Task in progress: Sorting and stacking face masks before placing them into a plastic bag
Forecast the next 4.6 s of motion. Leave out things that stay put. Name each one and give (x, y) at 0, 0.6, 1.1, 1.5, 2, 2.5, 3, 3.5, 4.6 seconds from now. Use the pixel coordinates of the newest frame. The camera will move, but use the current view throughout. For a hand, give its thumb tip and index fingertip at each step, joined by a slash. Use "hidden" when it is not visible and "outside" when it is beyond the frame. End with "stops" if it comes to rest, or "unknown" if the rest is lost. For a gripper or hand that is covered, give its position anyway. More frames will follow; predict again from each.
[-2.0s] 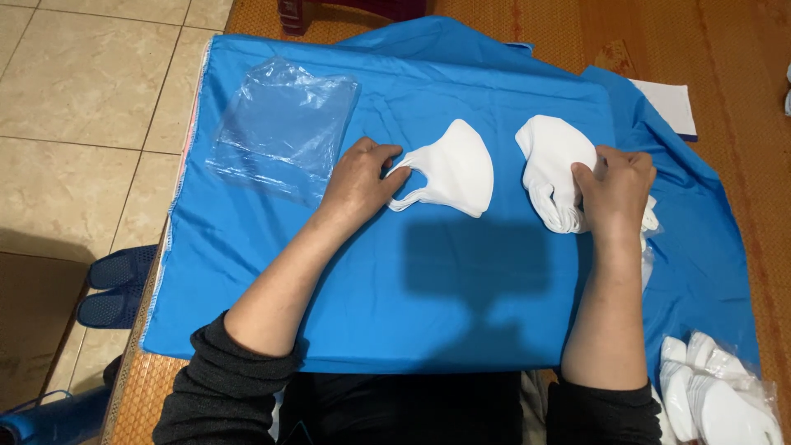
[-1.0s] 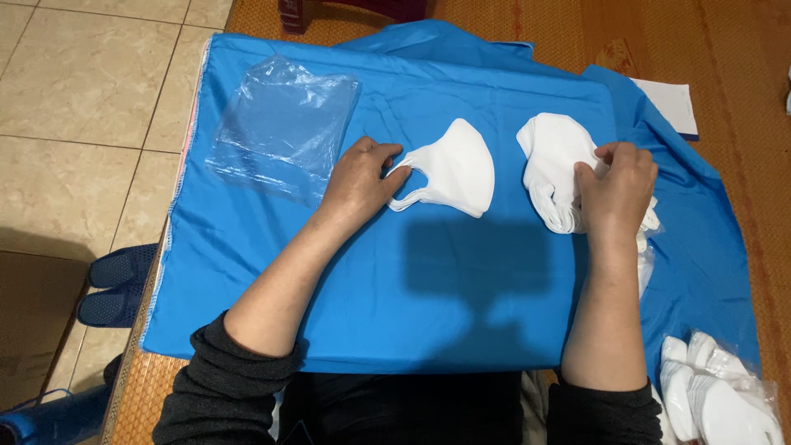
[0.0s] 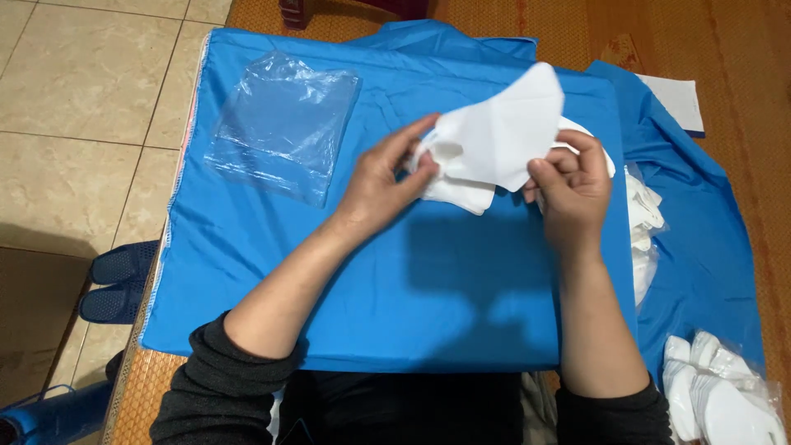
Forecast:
white face mask: (501, 133) (456, 159) stops
left hand: (436, 167)/(435, 112) (401, 172)/(408, 143) (403, 179)/(403, 151) (413, 169)/(403, 146) stops
right hand: (535, 162)/(555, 142) (494, 175)/(492, 150) (491, 173)/(489, 152) (587, 158)/(617, 125) (583, 161)/(604, 141) (591, 164)/(609, 156) (596, 162)/(597, 133) (604, 154)/(601, 145) (592, 159)/(592, 134)

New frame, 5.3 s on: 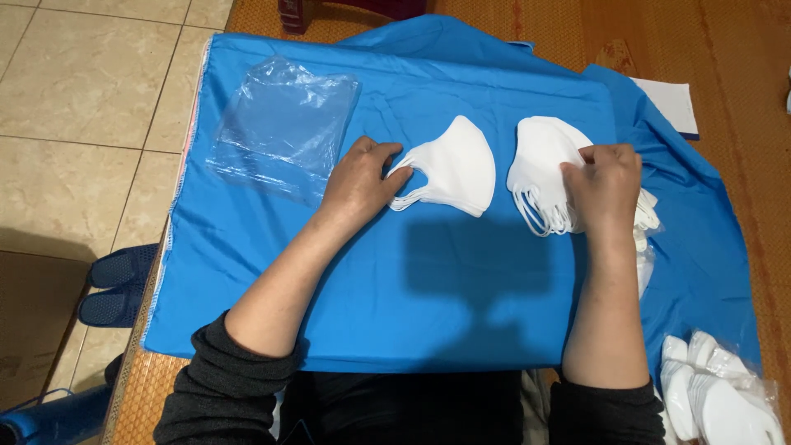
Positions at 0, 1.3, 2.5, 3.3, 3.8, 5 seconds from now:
white face mask: (545, 161) (447, 178) (461, 156) (455, 162) (455, 162) hidden
white face mask: hidden (562, 159) (562, 159) (562, 159) (562, 159) (511, 159)
left hand: (405, 170)/(396, 148) (442, 170)/(444, 132) (405, 166)/(403, 137) (401, 179)/(399, 152) (407, 175)/(399, 150) (459, 212)/(444, 120)
right hand: (564, 167)/(581, 157) (489, 175)/(498, 134) (500, 163)/(503, 136) (497, 160)/(491, 138) (571, 168)/(598, 147) (553, 165)/(566, 155)

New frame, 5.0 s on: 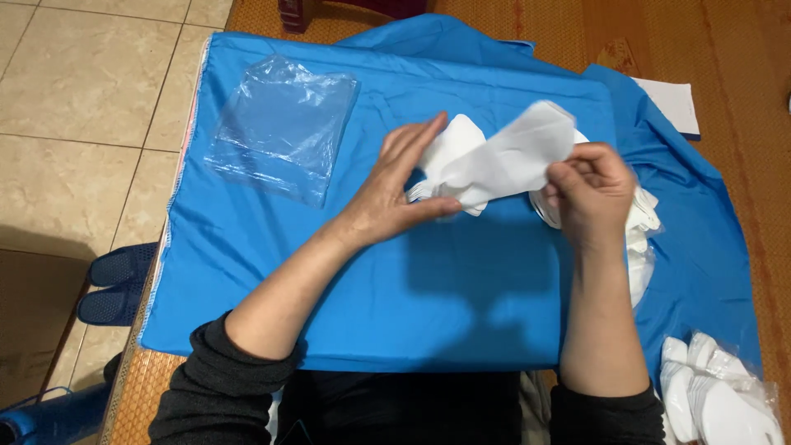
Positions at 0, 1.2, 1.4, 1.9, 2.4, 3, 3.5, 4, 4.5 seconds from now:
white face mask: (509, 158) (451, 162) stops
white face mask: hidden (560, 160) (560, 160) (560, 160) (556, 153) (555, 154) (553, 154) (554, 154) (567, 139)
left hand: (456, 210)/(442, 119) (397, 175)/(401, 148) (396, 174)/(403, 153) (409, 168)/(402, 147) (409, 168)/(402, 147) (408, 169)/(401, 147) (406, 168)/(397, 147) (405, 167)/(396, 146) (414, 162)/(406, 134)
right hand: (551, 164)/(564, 154) (487, 184)/(477, 168) (489, 183)/(478, 169) (579, 163)/(604, 122) (567, 171)/(600, 132) (568, 172)/(596, 134) (568, 174)/(596, 141) (568, 175)/(594, 139) (605, 147)/(611, 148)

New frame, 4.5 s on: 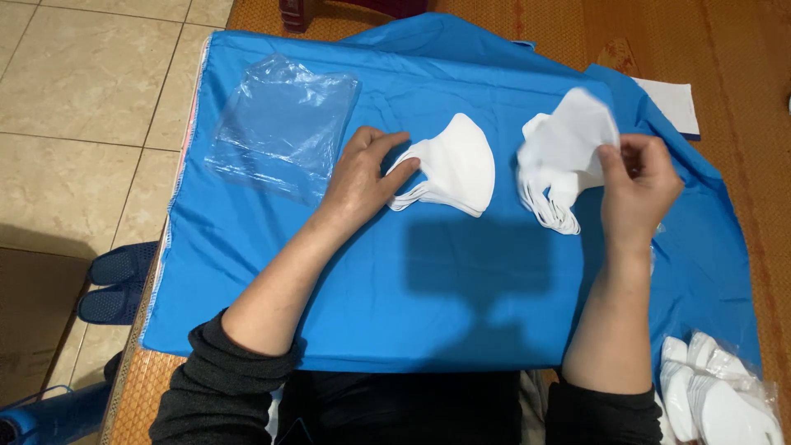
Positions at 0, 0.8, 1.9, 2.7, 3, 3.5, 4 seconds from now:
white face mask: (570, 138) (477, 148) (456, 160) (456, 160) (456, 160) (456, 160) hidden
white face mask: hidden (564, 151) (564, 151) (564, 151) (555, 152) (552, 154) (485, 166)
left hand: (416, 162)/(408, 134) (421, 161)/(426, 122) (406, 173)/(402, 146) (409, 168)/(402, 144) (409, 168)/(401, 144) (418, 165)/(408, 130) (450, 204)/(443, 130)
right hand: (607, 147)/(614, 148) (514, 169)/(524, 132) (524, 156)/(521, 143) (560, 172)/(595, 138) (560, 168)/(599, 131) (594, 146)/(595, 144) (530, 166)/(533, 158)

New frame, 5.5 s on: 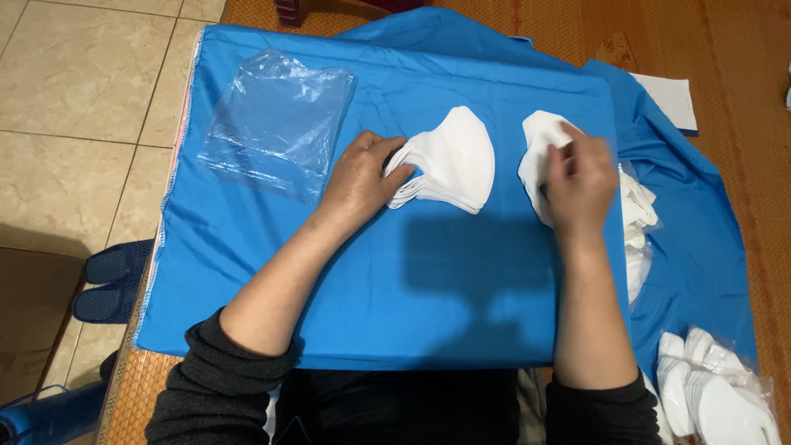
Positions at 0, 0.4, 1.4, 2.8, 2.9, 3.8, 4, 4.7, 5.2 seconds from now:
white face mask: (545, 148) (545, 148) (554, 136) (459, 152) stops
left hand: (408, 170)/(403, 139) (411, 165)/(401, 139) (422, 166)/(411, 123) (404, 167)/(413, 141) (403, 164)/(413, 141) (410, 166)/(407, 138) stops
right hand: (555, 145)/(563, 126) (565, 163)/(601, 135) (598, 139)/(606, 140) (502, 160)/(497, 145) (502, 159)/(495, 144) (489, 162)/(482, 147) (488, 163)/(481, 147) (549, 153)/(570, 125) (565, 158)/(587, 124)

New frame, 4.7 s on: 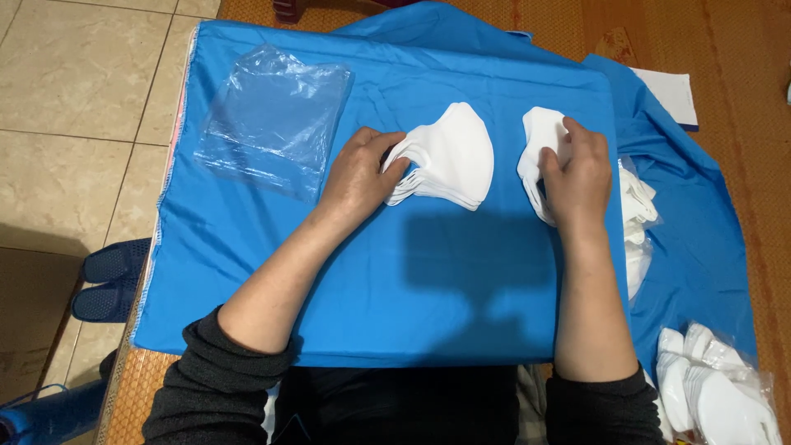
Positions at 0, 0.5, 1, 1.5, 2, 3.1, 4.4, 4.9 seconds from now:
white face mask: (543, 143) (543, 143) (549, 143) (548, 150) (514, 163) (452, 151) stops
left hand: (403, 161)/(403, 134) (403, 160)/(403, 134) (404, 158)/(403, 133) (404, 158)/(403, 132) (443, 201)/(444, 130) (403, 159)/(406, 132) (407, 150)/(406, 125) (406, 150)/(407, 126)
right hand: (549, 150)/(569, 120) (564, 154)/(586, 120) (558, 159)/(592, 118) (586, 147)/(588, 140) (557, 155)/(566, 150) (486, 157)/(478, 143) (556, 157)/(592, 118) (558, 154)/(581, 127)

